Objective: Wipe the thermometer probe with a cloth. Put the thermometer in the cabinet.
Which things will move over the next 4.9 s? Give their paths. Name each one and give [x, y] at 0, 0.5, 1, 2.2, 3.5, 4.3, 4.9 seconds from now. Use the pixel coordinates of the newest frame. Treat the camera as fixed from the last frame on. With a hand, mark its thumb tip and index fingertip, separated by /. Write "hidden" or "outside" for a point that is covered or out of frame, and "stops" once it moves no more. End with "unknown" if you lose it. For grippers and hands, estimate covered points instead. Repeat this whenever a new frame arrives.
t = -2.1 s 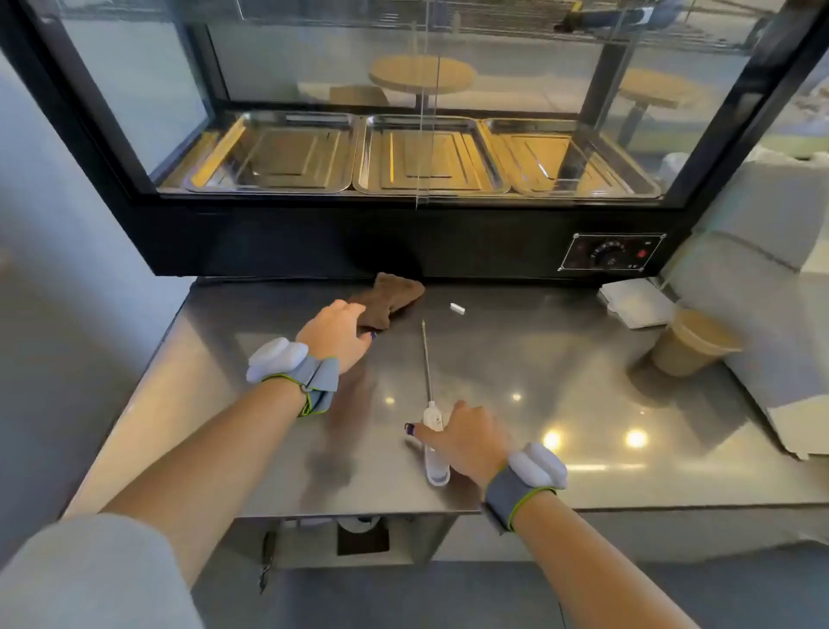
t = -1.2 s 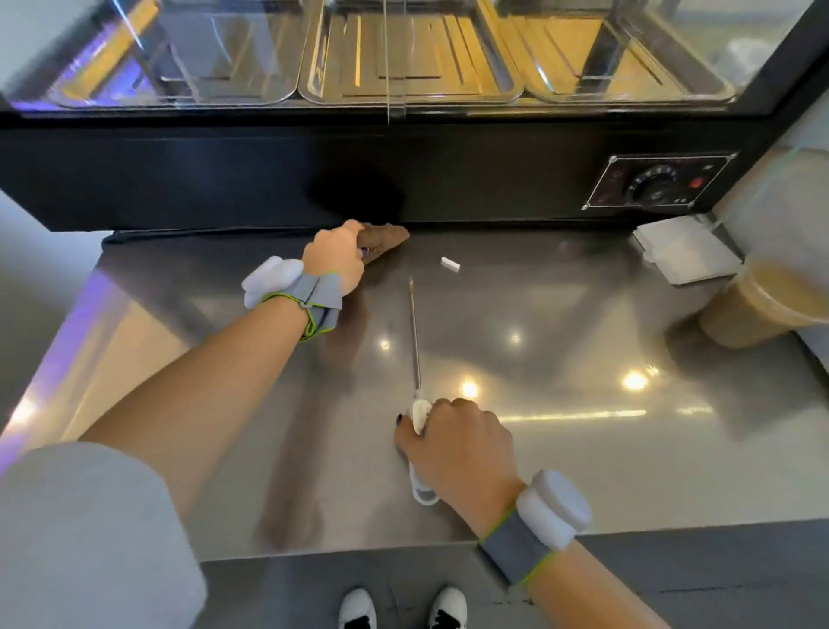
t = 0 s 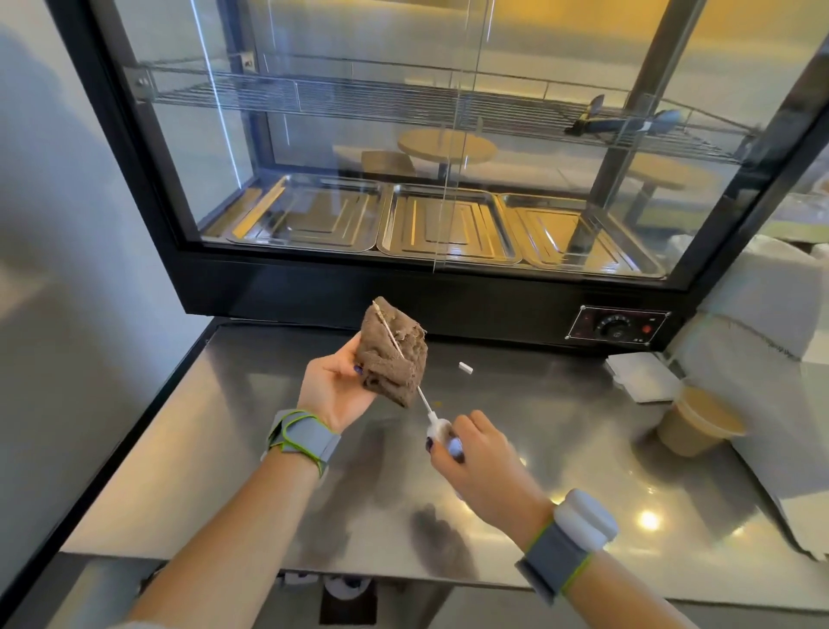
brown cloth: [391, 353] [380, 335] [345, 319] [373, 342] [333, 341] [380, 365] [367, 381]
white probe thermometer: [437, 425] [410, 431] [410, 444] [411, 411] [456, 435] [472, 429] [531, 422]
left hand: [363, 369]/[398, 317] [371, 334]/[378, 311] [337, 315]/[335, 297] [364, 330]/[375, 314] [335, 332]/[327, 312] [385, 392]/[395, 370] [458, 361]/[466, 359]
right hand: [429, 432]/[461, 452] [403, 439]/[432, 459] [403, 452]/[428, 469] [407, 416]/[431, 440] [451, 438]/[475, 467] [465, 432]/[485, 457] [524, 424]/[538, 446]

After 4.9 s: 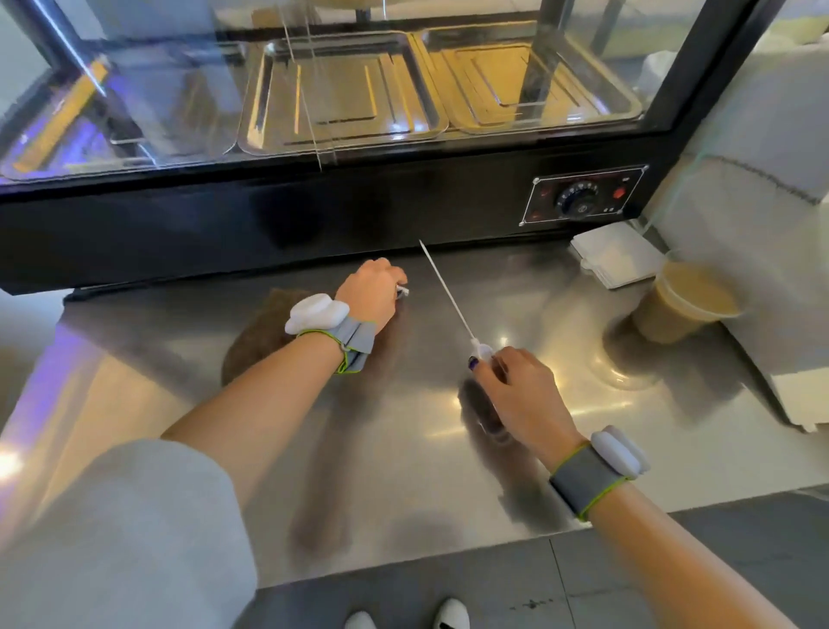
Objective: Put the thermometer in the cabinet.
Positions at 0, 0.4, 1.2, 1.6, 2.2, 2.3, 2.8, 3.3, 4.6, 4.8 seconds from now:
white probe thermometer: [481, 350] [507, 335] [457, 361] [396, 424] [372, 456] [373, 461] [375, 458] [396, 424] [309, 493] [231, 592]
small white probe cap: [403, 291] [412, 293] [318, 276] [219, 302] [183, 339] [179, 343] [181, 346] [205, 368] [143, 454] [82, 509]
left hand: [386, 287]/[400, 280] [394, 287]/[397, 279] [313, 277]/[320, 272] [232, 296]/[245, 289] [195, 327]/[217, 321] [190, 328]/[216, 322] [192, 335]/[222, 328] [209, 353]/[237, 353] [138, 438]/[163, 435] [78, 488]/[110, 475]
right hand: [473, 354]/[492, 379] [490, 346]/[507, 369] [455, 355]/[481, 370] [425, 376]/[454, 393] [405, 399]/[433, 391] [404, 402]/[434, 391] [406, 398]/[430, 384] [432, 374]/[436, 346] [398, 419]/[395, 386] [363, 467]/[366, 420]

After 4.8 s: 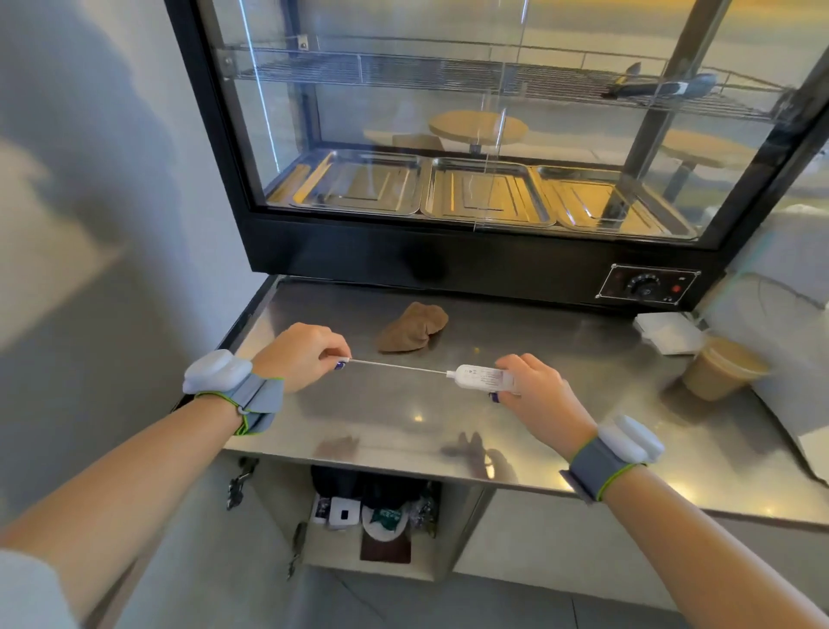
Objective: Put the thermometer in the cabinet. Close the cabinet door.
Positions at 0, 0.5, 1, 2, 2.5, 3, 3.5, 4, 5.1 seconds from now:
white probe thermometer: [462, 376] [371, 527] [387, 559] [384, 553] [385, 553] [385, 553] hidden hidden hidden
small white probe cap: [346, 361] [271, 477] [295, 540] [338, 546] [337, 547] hidden hidden hidden hidden
light wood cabinet door: [207, 558] [207, 558] [207, 558] [207, 558] [207, 558] [207, 558] [207, 558] outside [307, 584]
left hand: [340, 353]/[347, 356] [266, 468]/[281, 465] [277, 545]/[296, 530] [328, 565]/[333, 541] [330, 564]/[330, 537] [344, 574]/[348, 548] outside/[111, 603] outside outside
right hand: [494, 386]/[496, 364] [439, 531]/[443, 492] [441, 574]/[441, 548] [401, 558]/[401, 547] [399, 557]/[402, 537] [396, 562]/[401, 546] [208, 592]/[217, 554] outside [347, 620]/[317, 584]

